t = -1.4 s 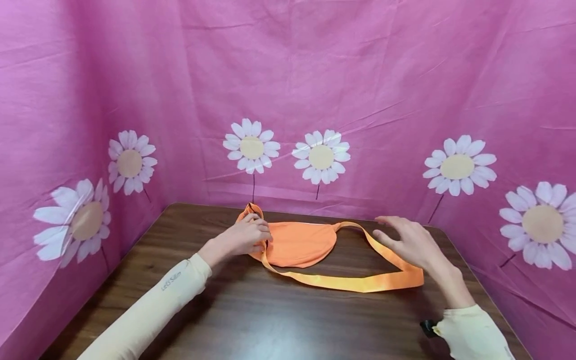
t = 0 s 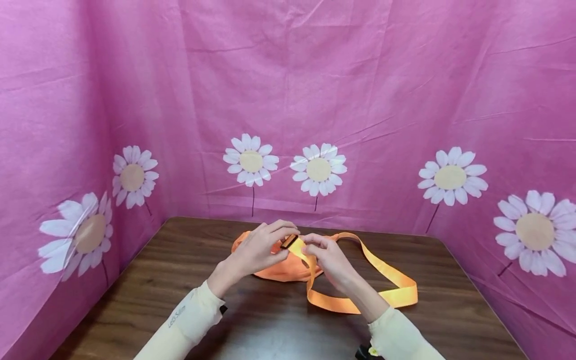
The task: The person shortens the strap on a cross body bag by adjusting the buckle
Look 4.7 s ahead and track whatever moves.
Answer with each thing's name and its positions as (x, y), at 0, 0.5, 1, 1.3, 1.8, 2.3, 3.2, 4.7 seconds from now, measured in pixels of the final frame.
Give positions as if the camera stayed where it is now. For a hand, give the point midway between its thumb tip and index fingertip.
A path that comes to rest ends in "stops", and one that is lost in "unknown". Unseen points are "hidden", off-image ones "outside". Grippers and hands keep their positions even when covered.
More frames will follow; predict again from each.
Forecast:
left hand: (298, 245) (303, 254) (304, 247) (304, 248) (310, 256) (309, 253) (312, 255) (314, 255)
right hand: (304, 249) (308, 248) (311, 244) (315, 248) stops

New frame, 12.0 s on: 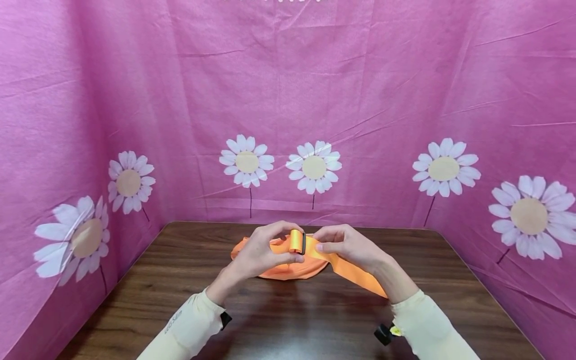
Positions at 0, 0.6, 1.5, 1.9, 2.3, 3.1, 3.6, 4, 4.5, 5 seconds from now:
right hand: (318, 249) (312, 250) (336, 232) (322, 243) (316, 246) (317, 249) (322, 244) (321, 244) (316, 246) (325, 245)

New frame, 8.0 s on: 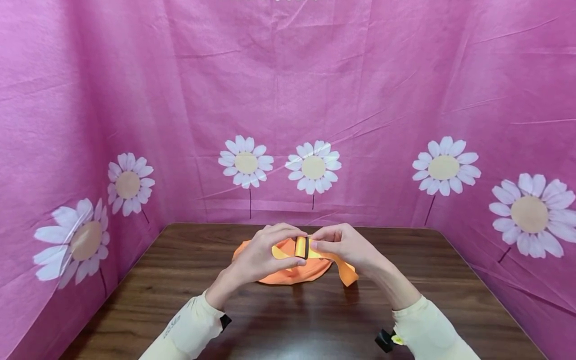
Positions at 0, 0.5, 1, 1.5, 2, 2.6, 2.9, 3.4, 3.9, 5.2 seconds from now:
right hand: (315, 248) (324, 247) (321, 248) (315, 251) (318, 251) (329, 238) (321, 248) (324, 246) (319, 248) (319, 251)

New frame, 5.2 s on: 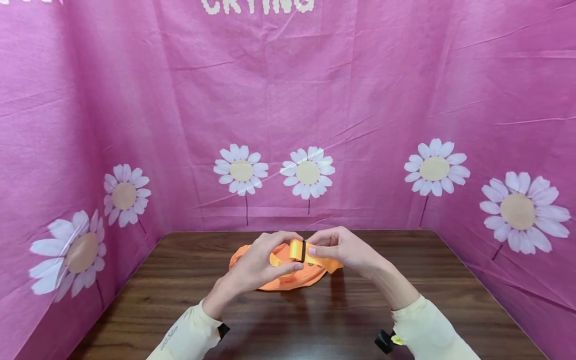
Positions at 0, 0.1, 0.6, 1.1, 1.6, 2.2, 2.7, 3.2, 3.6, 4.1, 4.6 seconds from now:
right hand: (313, 254) (315, 253) (318, 252) (311, 255) (316, 251) (328, 240) (313, 256) (316, 253) (311, 255) (320, 250) (315, 254)

